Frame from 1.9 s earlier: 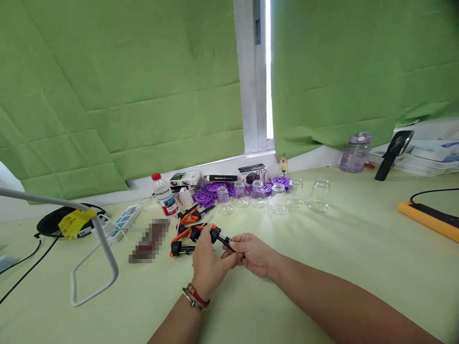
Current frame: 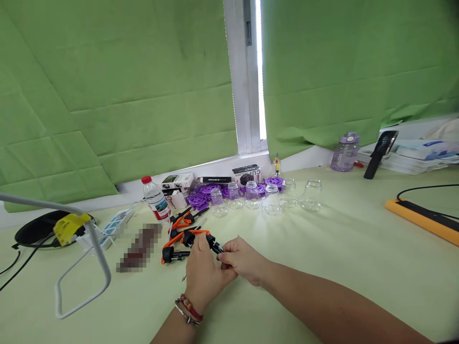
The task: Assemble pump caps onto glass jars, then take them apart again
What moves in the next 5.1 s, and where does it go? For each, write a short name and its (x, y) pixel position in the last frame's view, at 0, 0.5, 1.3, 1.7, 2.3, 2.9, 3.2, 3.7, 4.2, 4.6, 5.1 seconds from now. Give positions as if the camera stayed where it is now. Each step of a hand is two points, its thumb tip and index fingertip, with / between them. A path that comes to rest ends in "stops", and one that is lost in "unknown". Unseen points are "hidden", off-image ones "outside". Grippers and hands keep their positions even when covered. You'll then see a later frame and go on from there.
black and orange pump cap: (214, 245) (215, 246) (217, 246) (217, 248) (217, 250) (219, 254) (221, 264) (222, 264) (222, 267) stops
left hand: (225, 262)/(212, 238) (230, 264)/(216, 239) (232, 263)/(218, 244) (234, 265)/(218, 250) (237, 263)/(218, 254) (234, 261)/(227, 256) (220, 248)/(225, 262) (219, 243)/(227, 259) (220, 245)/(229, 259) (222, 247)/(230, 264) (222, 248)/(230, 265)
right hand: (219, 259)/(226, 264) (220, 261)/(231, 264) (223, 258)/(228, 264) (223, 259)/(229, 264) (222, 255)/(229, 266) (241, 237)/(237, 236) (241, 236)/(239, 238) (225, 246)/(226, 248) (225, 252)/(225, 256) (224, 255)/(224, 260) (225, 259)/(223, 261)

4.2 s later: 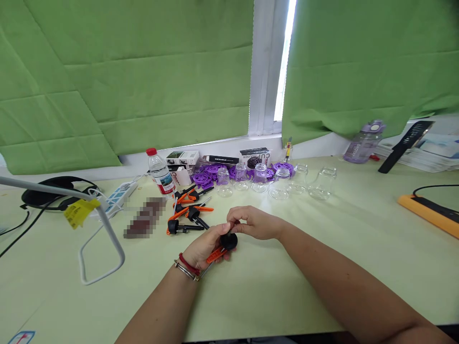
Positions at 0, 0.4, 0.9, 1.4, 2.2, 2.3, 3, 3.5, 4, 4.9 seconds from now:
black and orange pump cap: (227, 243) (228, 243) (228, 244) (228, 245) (229, 245) (229, 245) (227, 211) (221, 212) (220, 219) (227, 223)
left hand: (227, 222)/(234, 236) (229, 224)/(235, 241) (230, 225)/(235, 241) (230, 225)/(234, 241) (233, 228)/(236, 244) (234, 228)/(236, 244) (246, 227)/(223, 200) (235, 221)/(218, 209) (234, 224)/(224, 215) (244, 228)/(236, 220)
right hand: (232, 229)/(231, 232) (231, 232)/(230, 236) (231, 236)/(229, 237) (232, 239)/(231, 235) (234, 236)/(230, 235) (235, 236)/(232, 234) (232, 216)/(239, 218) (237, 219)/(240, 219) (237, 222)/(240, 222) (238, 213)/(239, 215)

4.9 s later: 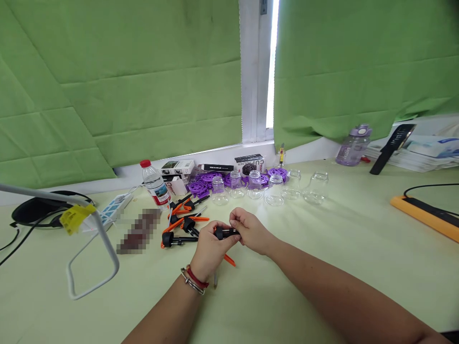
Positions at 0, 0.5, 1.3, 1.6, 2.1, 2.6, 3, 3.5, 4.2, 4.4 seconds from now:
black and orange pump cap: (222, 233) (222, 233) (221, 232) (221, 233) (223, 235) (223, 237) (223, 237) (213, 228) (217, 231) (217, 233)
left hand: (238, 238)/(231, 230) (238, 237)/(229, 231) (237, 234)/(226, 232) (236, 234)/(227, 233) (236, 233)/(235, 231) (237, 232)/(237, 229) (234, 234)/(236, 233) (224, 224)/(222, 225) (228, 228)/(227, 230) (229, 229)/(228, 232)
right hand: (232, 223)/(233, 225) (231, 221)/(231, 223) (229, 219)/(232, 221) (228, 218)/(232, 222) (229, 217)/(233, 222) (228, 218)/(233, 223) (227, 218)/(231, 221) (233, 216)/(229, 215) (233, 229)/(233, 233) (234, 230)/(234, 234)

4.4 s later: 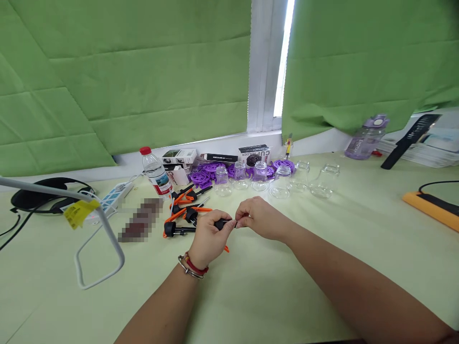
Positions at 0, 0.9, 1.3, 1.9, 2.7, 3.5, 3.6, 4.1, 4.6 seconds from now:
black and orange pump cap: (222, 225) (217, 222) stops
left hand: (234, 221)/(233, 224) (231, 218)/(229, 222) (229, 216)/(227, 220) stops
right hand: (239, 223)/(239, 226) (231, 217)/(230, 223) (230, 220)/(227, 227) (229, 215)/(230, 219) (230, 218)/(230, 216) stops

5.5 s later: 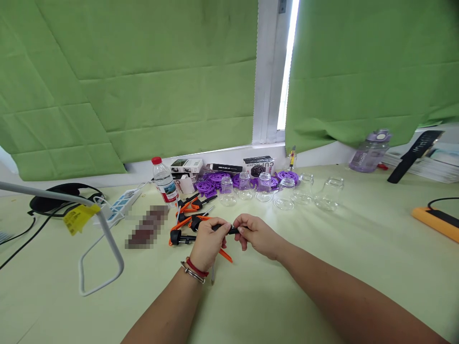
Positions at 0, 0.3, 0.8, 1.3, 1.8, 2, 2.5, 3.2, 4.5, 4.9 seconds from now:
black and orange pump cap: (221, 228) (221, 229) (221, 229) (222, 228) (223, 223) (230, 211) (233, 207) (236, 205) (189, 209) (191, 213)
left hand: (232, 224)/(231, 229) (232, 224)/(231, 229) (233, 224)/(231, 229) (233, 224)/(231, 229) (226, 216)/(222, 209) (230, 220)/(226, 216) (213, 210)/(204, 205) (220, 213)/(207, 203) (194, 207)/(180, 208) (197, 211)/(189, 216)
right hand: (238, 230)/(236, 229) (239, 230)/(235, 229) (238, 229)/(235, 229) (237, 230)/(235, 230) (240, 221)/(239, 219) (246, 213)/(245, 211) (242, 227)/(242, 221) (246, 220)/(248, 214) (242, 234)/(237, 222) (241, 235)/(235, 226)

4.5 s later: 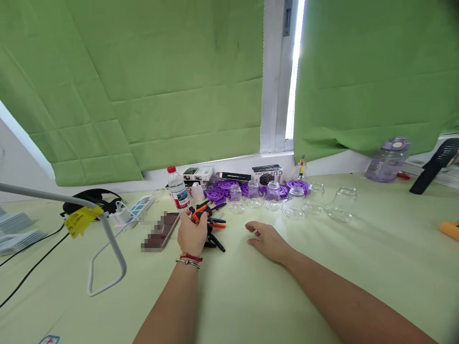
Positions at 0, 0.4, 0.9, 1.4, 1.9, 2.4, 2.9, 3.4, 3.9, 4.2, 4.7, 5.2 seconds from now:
black and orange pump cap: (200, 214) (202, 218) (206, 223) (206, 223) (206, 223) (206, 223) (206, 223) (206, 223) (206, 223) (211, 224) (210, 222) (206, 216)
black and orange pump cap: (213, 239) (213, 239) (213, 239) (213, 239) (213, 239) (213, 239) (213, 239) (213, 239) (213, 239) (213, 239) (217, 236) (216, 226)
clear glass jar: (295, 203) (295, 203) (295, 203) (295, 203) (295, 203) (295, 203) (295, 203) (295, 203) (295, 203) (295, 203) (295, 203) (284, 199)
left hand: (205, 213)/(192, 213) (208, 217)/(200, 221) (229, 226)/(222, 237) (202, 262)/(217, 263) (204, 255)/(219, 259) (255, 250)/(246, 260) (252, 248)/(246, 258) (251, 249)/(245, 259) (213, 222)/(204, 225) (215, 229)/(207, 228) (214, 221)/(210, 226) (210, 214)/(209, 221)
right hand: (252, 241)/(246, 229) (250, 243)/(244, 233) (249, 240)/(244, 234) (249, 242)/(244, 235) (247, 239)/(244, 235) (241, 241)/(246, 248) (243, 246)/(254, 259) (243, 249)/(254, 259) (271, 210)/(274, 209) (288, 206)/(306, 200) (286, 213)/(304, 206) (277, 209)/(293, 199)

